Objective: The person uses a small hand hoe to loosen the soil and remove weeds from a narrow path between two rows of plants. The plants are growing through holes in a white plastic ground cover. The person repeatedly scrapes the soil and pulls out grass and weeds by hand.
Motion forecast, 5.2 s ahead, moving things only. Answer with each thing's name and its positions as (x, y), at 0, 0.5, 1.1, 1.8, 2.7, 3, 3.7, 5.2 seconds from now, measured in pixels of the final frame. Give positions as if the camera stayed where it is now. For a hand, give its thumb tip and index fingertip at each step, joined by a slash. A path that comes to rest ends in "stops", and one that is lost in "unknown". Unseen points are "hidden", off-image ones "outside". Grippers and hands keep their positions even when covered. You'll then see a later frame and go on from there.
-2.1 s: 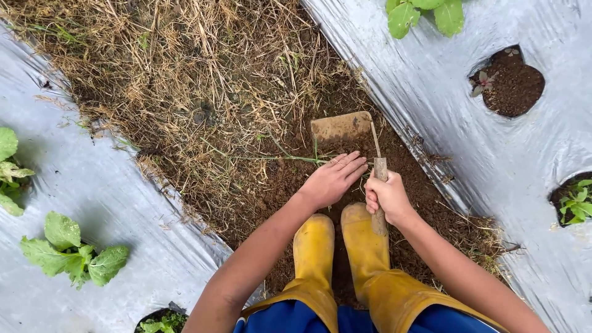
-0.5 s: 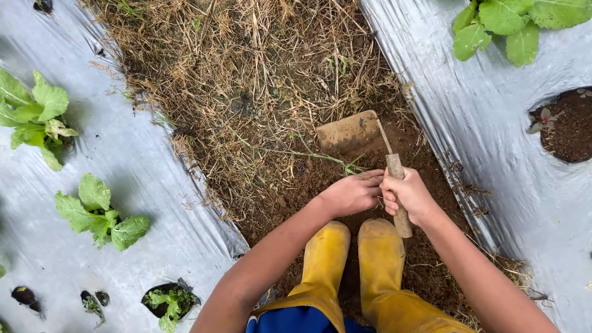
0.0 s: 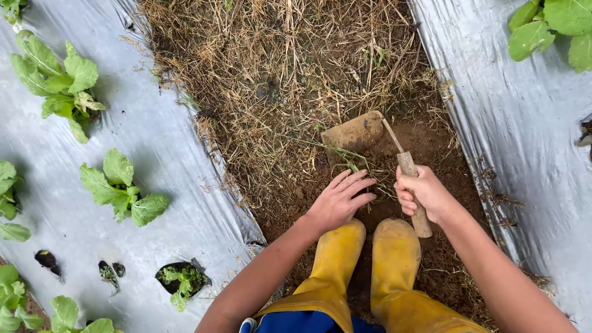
small hand hoe with wooden handle: (363, 132) (408, 121) (412, 128) (425, 121) (409, 104) (420, 95) (426, 127) (354, 84)
long green grass weed: (351, 163) (383, 152) (388, 153) (372, 140) (383, 158) stops
left hand: (363, 195)/(374, 196) (393, 209)/(399, 191) (387, 204)/(388, 188) (382, 196)/(382, 177) (382, 194)/(386, 178) (382, 194)/(386, 178) (382, 193)/(385, 177) (316, 173)/(318, 160)
right hand: (397, 187)/(402, 187) (425, 189)/(432, 190) (437, 194)/(442, 195) (441, 191)/(445, 193) (427, 172)/(431, 176) (432, 168)/(435, 172) (447, 197)/(453, 202) (359, 147)/(366, 150)

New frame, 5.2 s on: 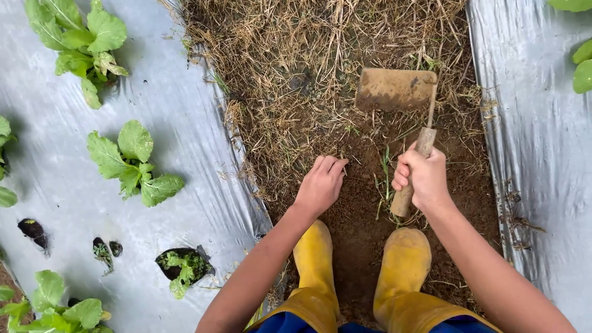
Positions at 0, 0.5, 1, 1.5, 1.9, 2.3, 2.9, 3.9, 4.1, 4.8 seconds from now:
small hand hoe with wooden handle: (406, 91) (400, 109) (377, 116) (360, 136) (359, 140) (363, 133) (367, 129) (351, 120) (336, 141) (369, 116)
left hand: (343, 174)/(347, 161) (342, 173)/(351, 163) (341, 179)/(351, 168) (346, 190)/(355, 181) (349, 196)/(358, 188) (350, 196)/(359, 189) (350, 195)/(359, 189) (347, 198)/(357, 194) (346, 198)/(356, 194) (357, 207)/(371, 204)
right hand: (399, 155)/(408, 159) (400, 173)/(407, 177) (387, 178)/(393, 180) (388, 196)/(394, 197) (398, 198)/(403, 199) (394, 193)/(398, 193) (393, 189)/(398, 190) (384, 177)/(389, 177) (368, 190)/(373, 190) (400, 179)/(405, 179)

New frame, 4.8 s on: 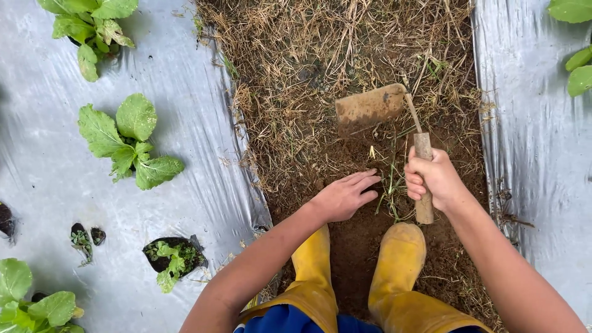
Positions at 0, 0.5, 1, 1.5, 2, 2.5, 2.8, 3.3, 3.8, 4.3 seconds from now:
small hand hoe with wooden handle: (380, 106) (357, 122) (390, 150) (389, 125) (397, 112) (425, 143) (406, 135) (430, 127) (450, 152) (448, 158)
left hand: (359, 199)/(373, 196) (357, 197)/(368, 195) (374, 194)/(381, 190) (379, 195)/(388, 193) (375, 193)/(384, 189) (392, 200)/(394, 198) (396, 202)/(399, 200) (412, 214)/(420, 209) (410, 213)/(416, 210) (395, 208)/(415, 207)
right hand: (406, 169)/(413, 169) (394, 174)/(399, 173) (427, 211)/(430, 208) (410, 187)/(415, 187) (416, 173)/(423, 172) (448, 207)/(453, 205) (433, 197)/(438, 195) (446, 193)/(452, 192) (464, 221)/(471, 221) (450, 233)/(459, 233)

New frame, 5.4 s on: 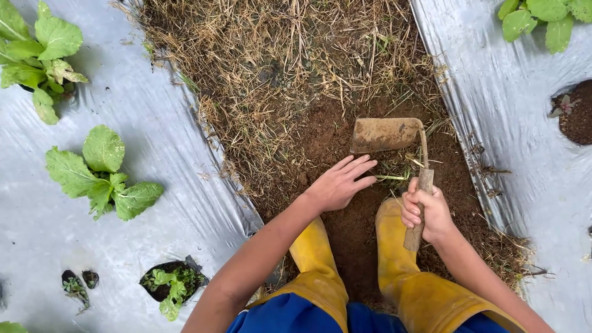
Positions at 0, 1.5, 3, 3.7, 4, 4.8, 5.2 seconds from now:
small hand hoe with wooden handle: (394, 134) (299, 81) (301, 89) (295, 116) (293, 124) (284, 141) (272, 117)
left hand: (353, 189)/(375, 179) (282, 159)/(270, 144) (282, 158)/(287, 156) (300, 160)/(289, 159) (297, 161)/(290, 164) (294, 170)/(288, 174) (293, 179)/(287, 182)
right hand: (407, 198)/(412, 196) (326, 131)/(328, 134) (329, 140)/(331, 141) (325, 159)/(327, 159) (319, 171)/(321, 172) (312, 184)/(314, 184) (299, 164)/(302, 163)

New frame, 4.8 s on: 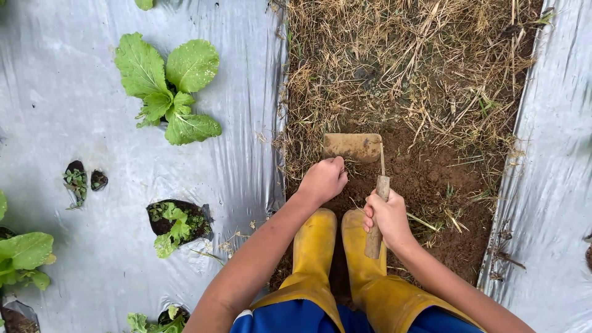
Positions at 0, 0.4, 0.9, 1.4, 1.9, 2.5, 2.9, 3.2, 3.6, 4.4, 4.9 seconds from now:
small hand hoe with wooden handle: (362, 147) (366, 121) (350, 133) (348, 136) (367, 128) (363, 125) (338, 133) (331, 127) (353, 97) (333, 129) (326, 131)
left hand: (344, 175)/(336, 175) (338, 182)/(330, 181) (319, 152)/(313, 143) (326, 159)/(320, 145) (328, 168)/(330, 161) (340, 180)/(343, 174) (342, 182)/(345, 181) (343, 182)/(344, 181) (342, 181)/(344, 181) (326, 181)/(329, 176) (338, 196)/(338, 194)
right hand: (368, 199)/(370, 200) (367, 176)/(370, 177) (362, 186)/(364, 188) (363, 186)/(366, 188) (375, 180)/(378, 180) (376, 179)/(378, 177) (367, 182)/(368, 182) (360, 173)/(361, 177) (366, 157)/(368, 157) (372, 176)/(373, 177) (369, 175)/(370, 174)

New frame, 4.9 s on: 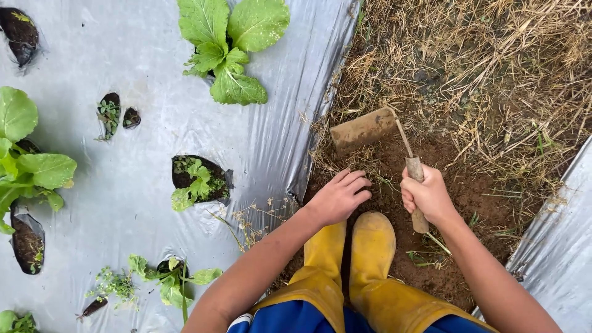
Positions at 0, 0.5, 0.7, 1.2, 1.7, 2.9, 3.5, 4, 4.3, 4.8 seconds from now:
small hand hoe with wooden handle: (372, 129) (378, 120) (362, 151) (402, 142) (400, 149) (419, 133) (362, 159) (360, 167) (401, 144) (393, 154)
left hand: (363, 197)/(364, 195) (367, 204)/(369, 203) (369, 198)/(371, 198) (365, 190)/(371, 188) (362, 188)/(373, 184) (355, 195)/(372, 195) (358, 205)/(370, 204) (367, 211)/(373, 210) (370, 210)/(378, 209) (358, 207)/(366, 200)
right hand: (404, 185)/(406, 185) (409, 178)/(411, 178) (393, 204)/(395, 208) (410, 200)/(411, 202) (405, 209)/(406, 213) (412, 192)/(415, 196) (393, 205)/(399, 210) (399, 209)/(403, 214) (423, 199)/(427, 203) (423, 204)/(427, 208)

